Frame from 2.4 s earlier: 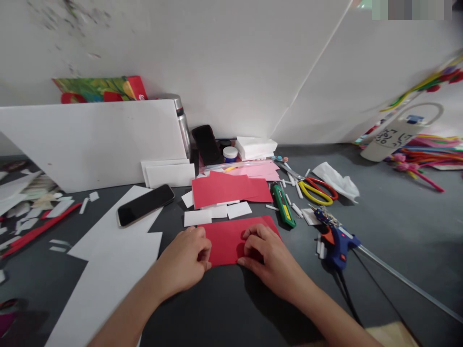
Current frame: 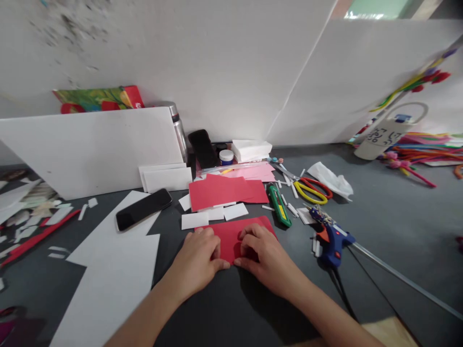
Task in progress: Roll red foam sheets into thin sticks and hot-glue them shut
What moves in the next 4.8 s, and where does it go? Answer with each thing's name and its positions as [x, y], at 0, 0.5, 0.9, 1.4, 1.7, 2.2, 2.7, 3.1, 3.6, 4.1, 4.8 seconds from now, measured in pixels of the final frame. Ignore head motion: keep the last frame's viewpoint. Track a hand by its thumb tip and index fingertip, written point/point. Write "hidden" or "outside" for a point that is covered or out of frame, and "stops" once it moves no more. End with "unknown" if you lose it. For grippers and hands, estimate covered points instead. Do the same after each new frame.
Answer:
red foam sheet: [233, 242] [232, 240] [232, 241] [233, 242] [233, 241] [233, 241] [234, 243] [234, 241] [234, 240] [225, 246] [224, 244]
left hand: [229, 262]/[216, 262] [232, 256]/[216, 261] [231, 255]/[217, 260] [237, 268]/[238, 277] [235, 262]/[236, 270] [236, 260]/[237, 268] [242, 262]/[237, 267] [243, 259]/[235, 264] [244, 257]/[242, 264] [237, 261]/[237, 267] [241, 256]/[239, 265]
right hand: [238, 260]/[243, 257] [238, 259]/[243, 257] [243, 259]/[246, 260] [242, 259]/[245, 258] [248, 257]/[246, 260] [252, 256]/[251, 260] [268, 248]/[264, 254] [265, 256]/[265, 257] [262, 255]/[260, 258] [257, 255]/[257, 261] [258, 255]/[259, 260]

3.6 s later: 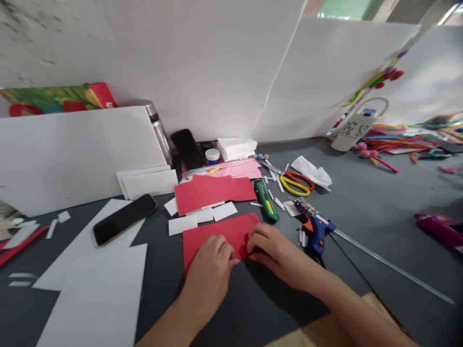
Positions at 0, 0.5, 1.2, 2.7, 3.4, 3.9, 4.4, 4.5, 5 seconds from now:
red foam sheet: [224, 241] [214, 249] stops
left hand: [234, 256]/[233, 263] [228, 261]/[228, 268] [231, 256]/[230, 265] [236, 252]/[231, 262] [239, 253]/[232, 262] [239, 253]/[232, 264] [239, 253]/[232, 263] [239, 252]/[232, 262] [248, 278]/[257, 259]
right hand: [252, 252]/[250, 256] [247, 253]/[247, 259] [248, 253]/[249, 258] [248, 251]/[248, 257] [248, 251]/[251, 255] [253, 248]/[253, 254] [259, 243]/[260, 250] stops

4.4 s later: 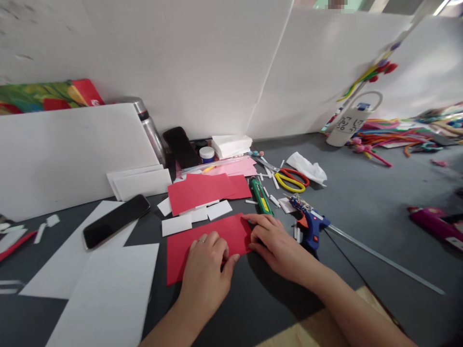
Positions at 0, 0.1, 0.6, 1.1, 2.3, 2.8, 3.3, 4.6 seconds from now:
left hand: [234, 251]/[227, 261] [234, 251]/[227, 261] [243, 276]/[252, 256] [241, 273]/[246, 252] [215, 236]/[221, 221] unknown

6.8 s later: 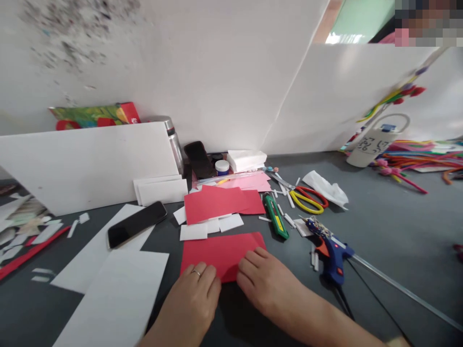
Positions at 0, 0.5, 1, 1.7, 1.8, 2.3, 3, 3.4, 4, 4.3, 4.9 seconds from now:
left hand: [206, 286]/[215, 288] [206, 277]/[215, 291] [206, 275]/[208, 285] [203, 275]/[208, 289] [202, 276]/[210, 290] [205, 278]/[211, 292] [199, 279]/[198, 288] [195, 278]/[193, 288] [191, 278]/[190, 286] [189, 285]/[205, 297] [205, 283]/[216, 286]
right hand: [240, 282]/[241, 285] [241, 278]/[235, 283] [240, 275]/[236, 279] [243, 274]/[240, 281] [243, 273]/[241, 280] [237, 277]/[233, 282] [233, 273]/[232, 279] [234, 271]/[232, 277] stops

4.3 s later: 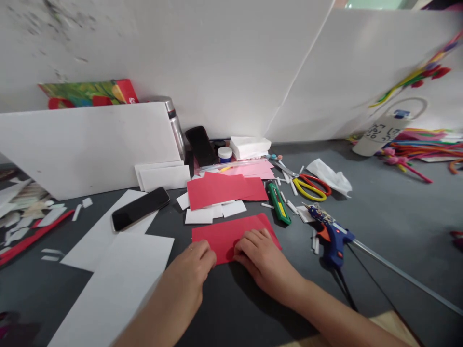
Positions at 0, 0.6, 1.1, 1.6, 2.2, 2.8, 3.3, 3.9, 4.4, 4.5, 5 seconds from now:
left hand: [196, 264]/[211, 275] [211, 263]/[221, 266] [207, 280]/[229, 260] [209, 290]/[234, 257] [204, 304]/[240, 254] [200, 304]/[242, 253] [201, 304]/[242, 253] [204, 304]/[243, 253] [201, 304]/[244, 253] [201, 305]/[244, 254] [207, 305]/[246, 254]
right hand: [237, 253]/[236, 257] [238, 252]/[238, 257] [236, 253]/[239, 255] [244, 254]/[244, 257] [253, 250]/[253, 256] [262, 250]/[259, 251] [268, 247]/[268, 255] [271, 250]/[266, 257] [269, 249]/[267, 258] [269, 250]/[267, 258] [264, 248]/[263, 256]

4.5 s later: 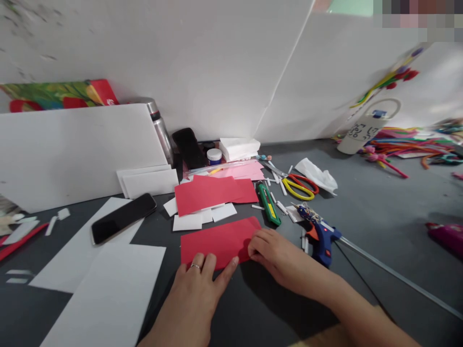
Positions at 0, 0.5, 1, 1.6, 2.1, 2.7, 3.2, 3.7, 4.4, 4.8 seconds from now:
left hand: [191, 317]/[235, 258] [197, 317]/[237, 259] [200, 311]/[241, 257] [206, 305]/[243, 256] [199, 310]/[245, 256] [204, 306]/[248, 256] [207, 301]/[248, 255] [208, 298]/[249, 254] [206, 299]/[249, 255] [204, 298]/[249, 254]
right hand: [259, 253]/[257, 262] [255, 252]/[253, 260] [255, 253]/[255, 259] [262, 251]/[261, 257] [259, 251]/[263, 254] [265, 250]/[266, 254] [266, 248]/[268, 254] stops

